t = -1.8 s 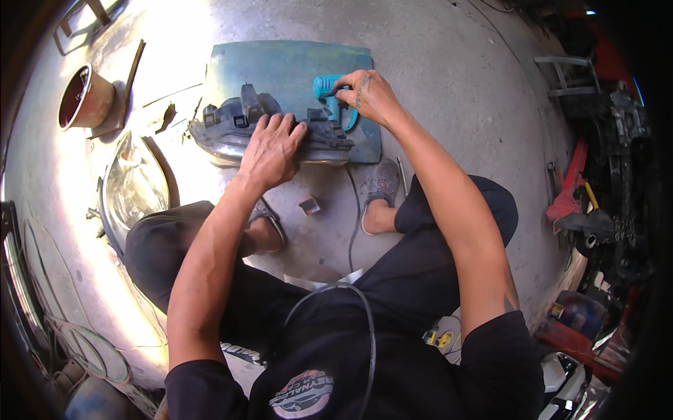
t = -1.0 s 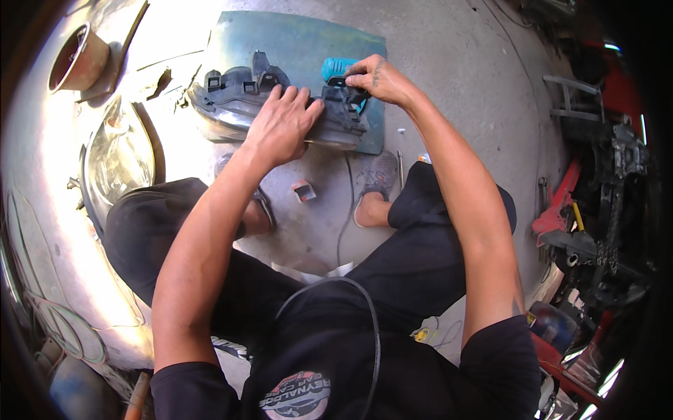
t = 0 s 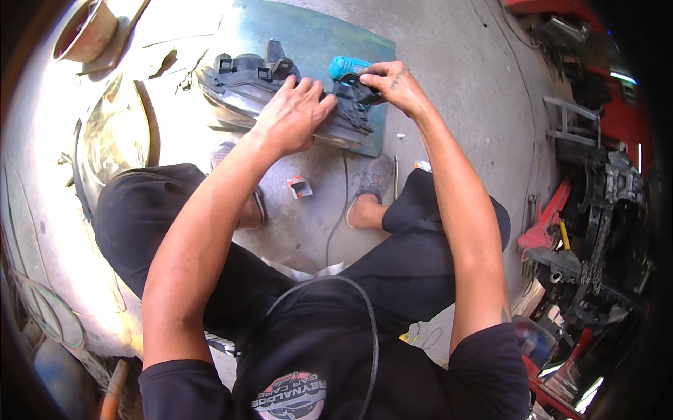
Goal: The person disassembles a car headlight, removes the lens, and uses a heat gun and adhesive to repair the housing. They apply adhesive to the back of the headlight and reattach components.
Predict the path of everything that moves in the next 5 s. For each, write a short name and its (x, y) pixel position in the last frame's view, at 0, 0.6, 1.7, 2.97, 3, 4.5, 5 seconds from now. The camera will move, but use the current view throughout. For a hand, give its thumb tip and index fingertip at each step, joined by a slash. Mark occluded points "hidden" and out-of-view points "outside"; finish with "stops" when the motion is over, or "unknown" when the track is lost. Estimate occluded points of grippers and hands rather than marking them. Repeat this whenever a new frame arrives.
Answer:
right hand: (361, 78)/(358, 78) (365, 77)/(361, 75) (365, 81)/(361, 73) (367, 97)/(361, 77) (367, 97)/(361, 77) (363, 94)/(356, 72) (361, 95)/(355, 75)

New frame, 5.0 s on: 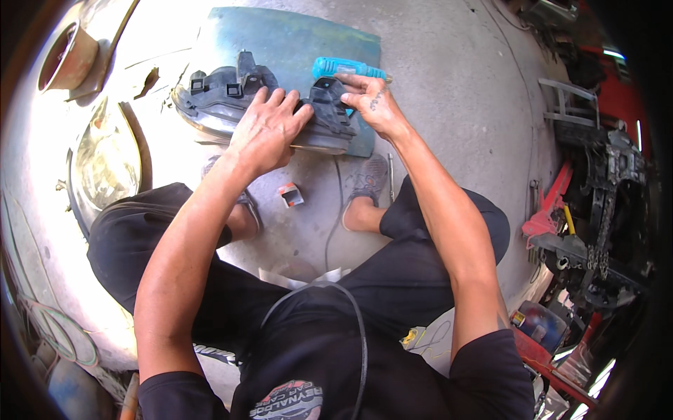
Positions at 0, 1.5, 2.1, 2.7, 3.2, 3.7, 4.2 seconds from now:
left hand: (284, 143)/(303, 112) (279, 148)/(300, 113) (279, 157)/(300, 114) (284, 150)/(298, 118) (286, 154)/(301, 120) stops
right hand: (344, 97)/(336, 76) (337, 88)/(332, 82) (332, 85)/(330, 86) (335, 90)/(334, 84) (335, 95)/(337, 84) (338, 94)/(341, 86) (344, 88)/(342, 85)

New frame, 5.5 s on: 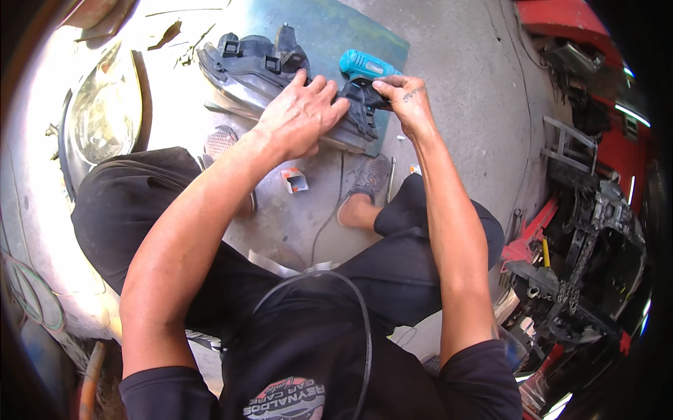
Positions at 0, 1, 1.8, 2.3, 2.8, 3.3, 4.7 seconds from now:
left hand: (308, 135)/(333, 107) (307, 137)/(333, 107) (308, 131)/(336, 101) (328, 125)/(352, 101) (318, 132)/(346, 99) (317, 131)/(340, 105) (318, 127)/(340, 103)

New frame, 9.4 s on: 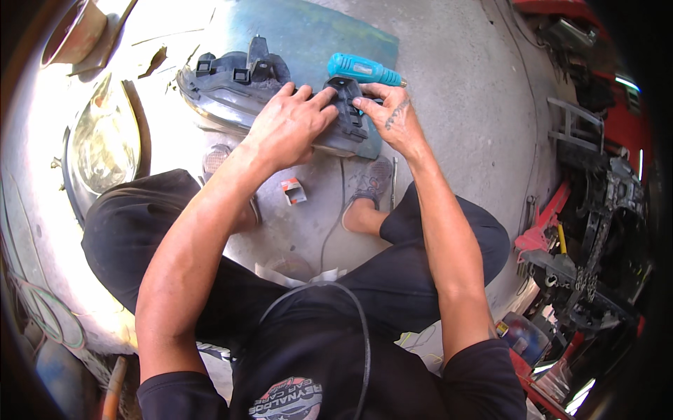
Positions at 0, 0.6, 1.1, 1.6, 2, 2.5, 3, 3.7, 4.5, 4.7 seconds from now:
left hand: (302, 140)/(325, 114) (302, 140)/(324, 115) (302, 143)/(323, 118) (297, 147)/(324, 114) (296, 151)/(320, 108) (298, 156)/(320, 87) (295, 153)/(334, 75) stops
right hand: (356, 101)/(356, 90) (357, 96)/(355, 90) (354, 92)/(352, 90) (350, 93)/(350, 92) (348, 90)/(350, 98) (343, 90)/(344, 92) (341, 87)/(343, 95) (353, 96)/(347, 98) (357, 105)/(347, 105) (358, 108)/(350, 102)

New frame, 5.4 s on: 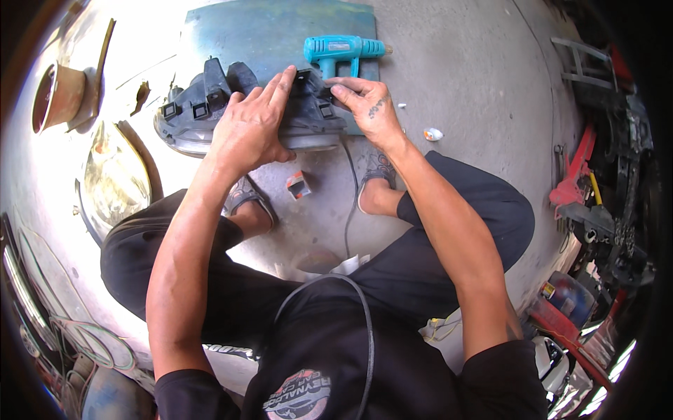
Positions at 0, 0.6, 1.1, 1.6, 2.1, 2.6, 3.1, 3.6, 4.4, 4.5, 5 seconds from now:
left hand: (280, 153)/(289, 66) (279, 154)/(287, 65) (275, 153)/(275, 66) (276, 155)/(276, 95) (283, 155)/(286, 104) (287, 148)/(287, 103) (287, 146)/(285, 99) (288, 147)/(286, 97) (287, 152)/(286, 81) (288, 152)/(287, 80) (290, 161)/(285, 99)
right hand: (331, 88)/(324, 84) (327, 93)/(322, 84) (316, 83)/(316, 75) (297, 68)/(302, 64) (305, 76)/(306, 79) (308, 65)/(307, 70) (310, 62)/(303, 71) (311, 61)/(305, 71) (308, 67)/(302, 75) (309, 68)/(302, 73) (313, 73)/(306, 90)

